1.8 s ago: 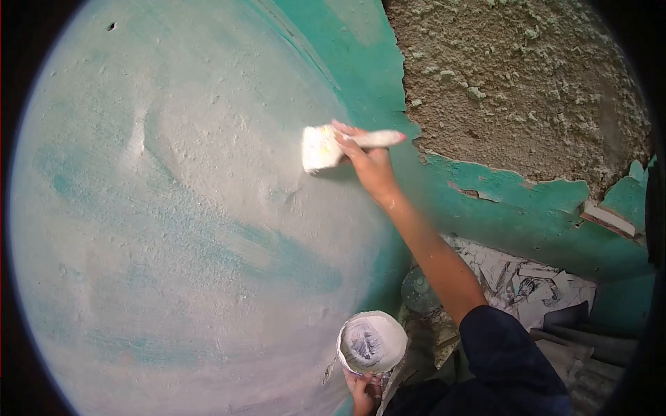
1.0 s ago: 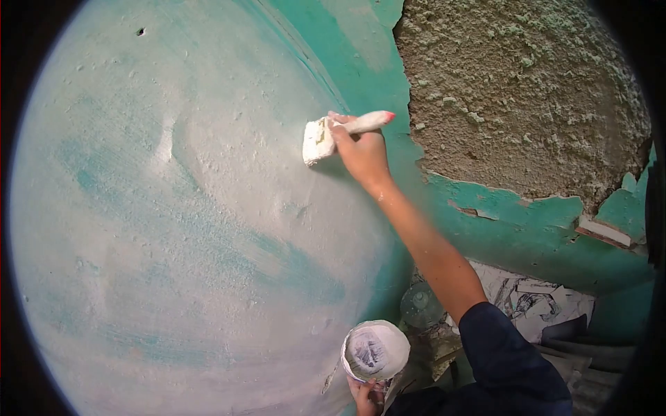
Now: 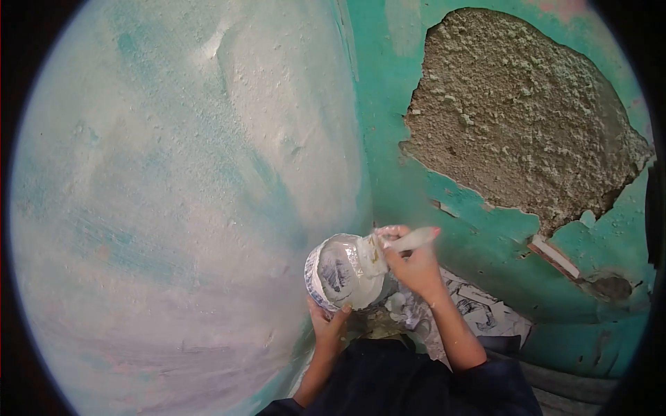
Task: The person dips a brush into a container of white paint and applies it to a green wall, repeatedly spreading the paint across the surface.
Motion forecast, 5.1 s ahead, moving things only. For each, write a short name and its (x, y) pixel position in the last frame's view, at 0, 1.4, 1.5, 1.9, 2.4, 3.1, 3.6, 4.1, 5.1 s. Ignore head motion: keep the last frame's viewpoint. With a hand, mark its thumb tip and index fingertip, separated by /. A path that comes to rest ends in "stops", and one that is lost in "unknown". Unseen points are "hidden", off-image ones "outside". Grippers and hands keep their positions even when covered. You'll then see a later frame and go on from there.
white paintbrush with red-tipped handle: (379, 252) (392, 238) (389, 236) (383, 175) (357, 149) (349, 126) (335, 66) (363, 160) (368, 163)
small white paint bucket: (341, 274) (334, 269) (330, 269) (333, 269) (334, 273) (331, 283) (329, 286) (327, 290) (326, 302)
left hand: (348, 306)/(325, 286) (335, 302)/(315, 277) (327, 303)/(310, 277) (332, 301)/(311, 279) (338, 304)/(314, 285) (332, 315)/(325, 305) (328, 314)/(320, 303) (324, 317)/(316, 308) (324, 327)/(312, 317)
right hand: (384, 244)/(383, 233) (404, 232)/(398, 224) (401, 232)/(396, 224) (392, 174)/(389, 163) (365, 141)/(364, 134) (361, 120)/(358, 116) (342, 56)/(341, 56) (370, 151)/(367, 145) (374, 154)/(370, 152)

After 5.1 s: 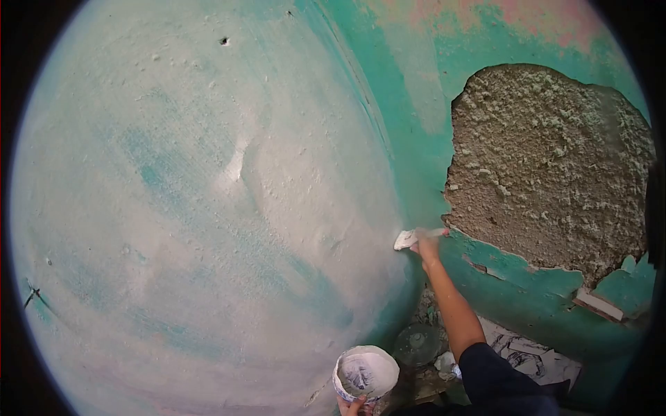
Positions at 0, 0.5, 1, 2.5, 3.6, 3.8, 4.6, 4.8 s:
white paintbrush with red-tipped handle: (412, 238) (391, 155) (413, 233) (376, 180) (393, 263) (363, 212) (389, 291) (406, 316)
right hand: (417, 229)/(414, 226) (400, 152)/(397, 146) (417, 224)/(414, 226) (390, 177)/(389, 167) (397, 251)/(395, 247) (369, 204)/(369, 198) (395, 286)/(393, 280) (412, 310)/(409, 301)

